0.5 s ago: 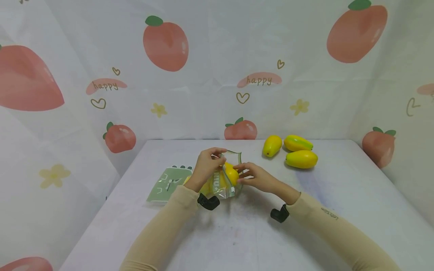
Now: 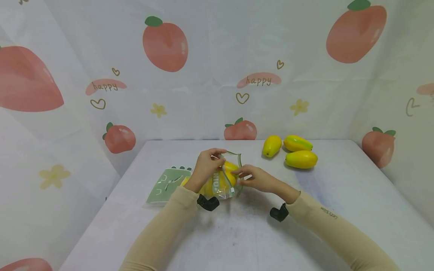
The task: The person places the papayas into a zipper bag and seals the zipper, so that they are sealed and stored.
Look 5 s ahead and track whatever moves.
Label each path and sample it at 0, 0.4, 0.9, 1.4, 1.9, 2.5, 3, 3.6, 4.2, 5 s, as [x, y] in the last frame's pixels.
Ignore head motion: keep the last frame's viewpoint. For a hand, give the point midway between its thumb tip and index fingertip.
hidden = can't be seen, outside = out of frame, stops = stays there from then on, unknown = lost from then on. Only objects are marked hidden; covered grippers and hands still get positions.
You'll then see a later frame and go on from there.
yellow papaya: [301, 160] [301, 160] [301, 160] [301, 160] [301, 160] [300, 159] [300, 160] [301, 158] [293, 146] [255, 155]
right hand: [234, 179] [244, 170] [267, 154] [291, 145] [302, 145] [304, 150] [304, 153] [305, 153] [296, 142] [256, 151]

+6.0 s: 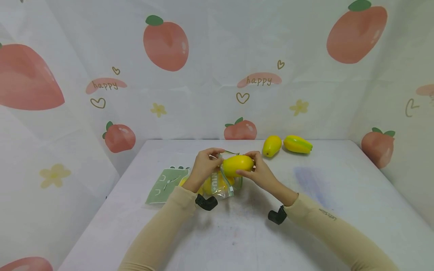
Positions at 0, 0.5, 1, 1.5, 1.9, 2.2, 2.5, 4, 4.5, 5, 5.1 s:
yellow papaya: [237, 166] [235, 164] [231, 164] [227, 163] [223, 165] [220, 166] hidden hidden hidden hidden hidden
right hand: [239, 163] [239, 162] [237, 162] [234, 165] [231, 169] [229, 174] [230, 173] [259, 143] [270, 138] [273, 140] [273, 141]

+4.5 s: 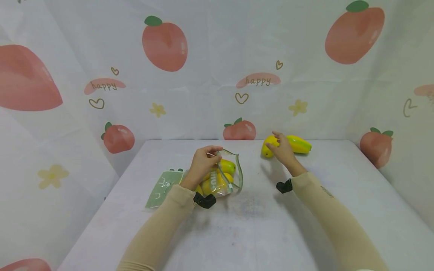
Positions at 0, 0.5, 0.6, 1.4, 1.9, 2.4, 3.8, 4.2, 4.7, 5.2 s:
yellow papaya: [270, 146] [270, 146] [270, 146] [270, 146] [267, 147] [262, 151] [252, 153] [248, 156] [244, 162] [239, 167]
right hand: [269, 138] [272, 140] [272, 141] [272, 142] [266, 144] [260, 148] [250, 151] [246, 154] [243, 160] [239, 166]

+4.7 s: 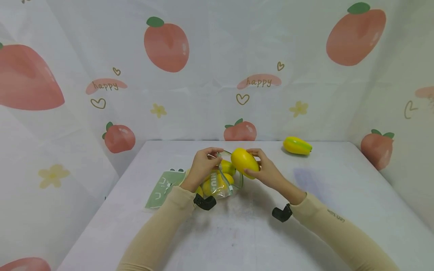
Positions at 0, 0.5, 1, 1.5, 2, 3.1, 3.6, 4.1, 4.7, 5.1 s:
yellow papaya: [245, 163] [239, 167] [235, 169] [231, 166] [226, 166] stops
right hand: [243, 161] [240, 167] [235, 168] [234, 165] [233, 168] [240, 164] [261, 149] [280, 142] [300, 138] [306, 143]

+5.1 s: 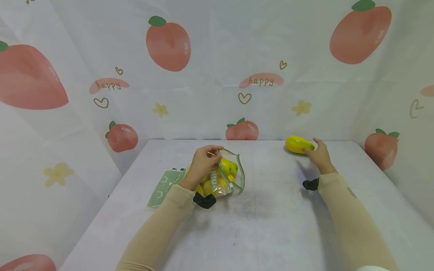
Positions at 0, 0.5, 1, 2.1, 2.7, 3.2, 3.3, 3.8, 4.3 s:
yellow papaya with green stripe: [299, 145] [299, 145] [298, 146] [299, 146] [297, 147] [289, 148] [288, 149] [282, 148] [271, 148]
right hand: [309, 142] [310, 149] [309, 151] [306, 150] [303, 151] [296, 150] [295, 150] [289, 149] [279, 148]

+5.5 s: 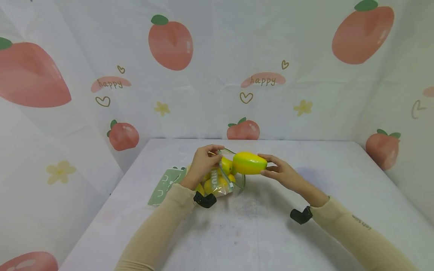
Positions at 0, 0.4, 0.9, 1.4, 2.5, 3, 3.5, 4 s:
clear and green zipper bag: [202, 182] [202, 181] [201, 179] [201, 178] [197, 175] stops
yellow papaya with green stripe: [250, 163] [242, 169] [236, 167] [233, 165] [224, 163] stops
right hand: [258, 164] [250, 169] [245, 169] [239, 166] [230, 168] [231, 174] [236, 175] [240, 178]

